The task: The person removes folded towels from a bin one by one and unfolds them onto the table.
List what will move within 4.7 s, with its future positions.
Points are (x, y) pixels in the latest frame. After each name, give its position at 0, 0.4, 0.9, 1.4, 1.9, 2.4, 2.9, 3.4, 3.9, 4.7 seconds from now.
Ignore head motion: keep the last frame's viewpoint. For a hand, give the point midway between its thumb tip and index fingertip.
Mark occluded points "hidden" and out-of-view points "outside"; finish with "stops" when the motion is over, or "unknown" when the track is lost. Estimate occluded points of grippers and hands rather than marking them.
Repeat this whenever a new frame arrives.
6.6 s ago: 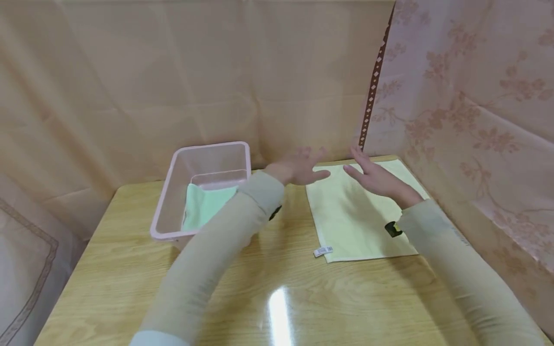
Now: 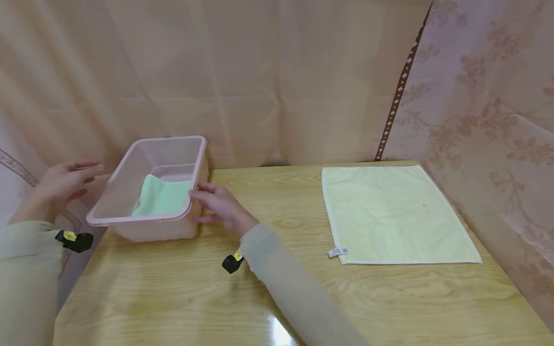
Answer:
mint green towel: (164, 197) (164, 197) (164, 197) (164, 197) (167, 198) (169, 197) (167, 195) (166, 194) (169, 194) (169, 173)
left hand: (107, 164) (140, 148) (163, 173) (165, 177) (161, 180) (167, 190) (167, 190) (166, 187) (173, 187) (170, 157)
right hand: (193, 187) (197, 187) (190, 199) stops

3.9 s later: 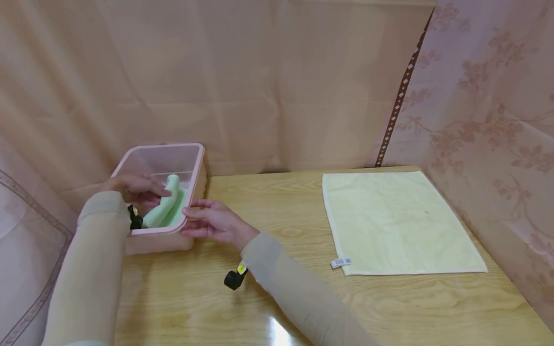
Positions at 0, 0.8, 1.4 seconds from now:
mint green towel: (166, 204) (167, 182) (195, 149)
left hand: (170, 196) (167, 164) (196, 129)
right hand: (186, 209) (188, 207) (215, 173)

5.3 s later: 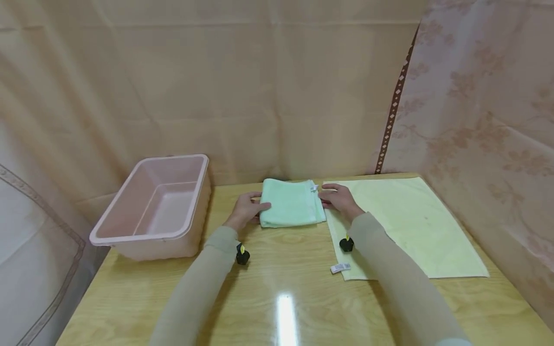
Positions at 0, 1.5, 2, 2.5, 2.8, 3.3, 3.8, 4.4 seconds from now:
left hand: (269, 200) (304, 197) (316, 211) (316, 211) (315, 208) (312, 203) (307, 194) (276, 191)

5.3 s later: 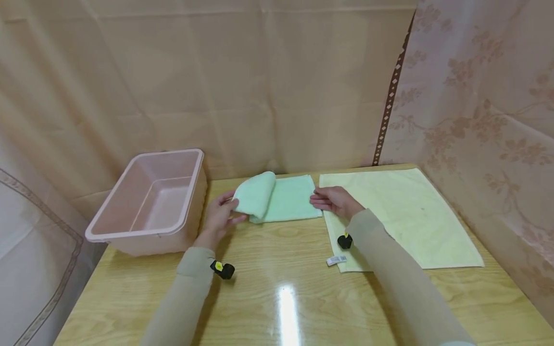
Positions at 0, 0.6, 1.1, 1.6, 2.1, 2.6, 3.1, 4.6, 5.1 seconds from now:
mint green towel: (275, 198) (264, 198) stops
left hand: (238, 196) (214, 200) (219, 199) (224, 195) (239, 197) (243, 194) (243, 195) (251, 195) (248, 193)
right hand: (315, 191) (316, 191) (315, 191) (315, 191) (315, 191) (315, 191) (315, 188) (313, 177) (306, 178)

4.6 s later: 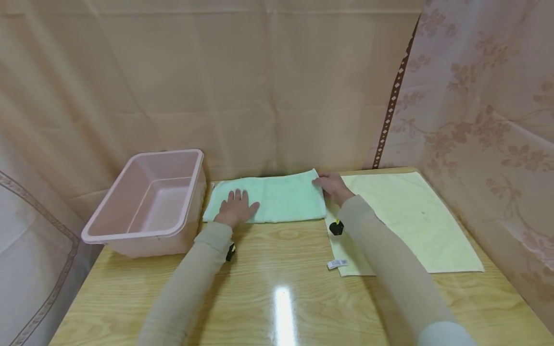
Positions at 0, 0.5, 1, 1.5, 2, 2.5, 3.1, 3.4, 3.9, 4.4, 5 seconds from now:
mint green towel: (265, 199) (264, 200) (264, 198) (265, 200) (264, 200) (264, 202) (264, 204) (267, 216) (267, 207) (264, 213) (264, 228)
left hand: (252, 196) (249, 194) (246, 186) (249, 181) (248, 199) (242, 201) (236, 224) (234, 234) (229, 215) (227, 235) (224, 274)
right hand: (314, 179) (308, 180) (311, 175) (306, 193) (309, 207) (296, 223) (312, 226) (318, 242) (312, 238) (322, 245) (319, 270)

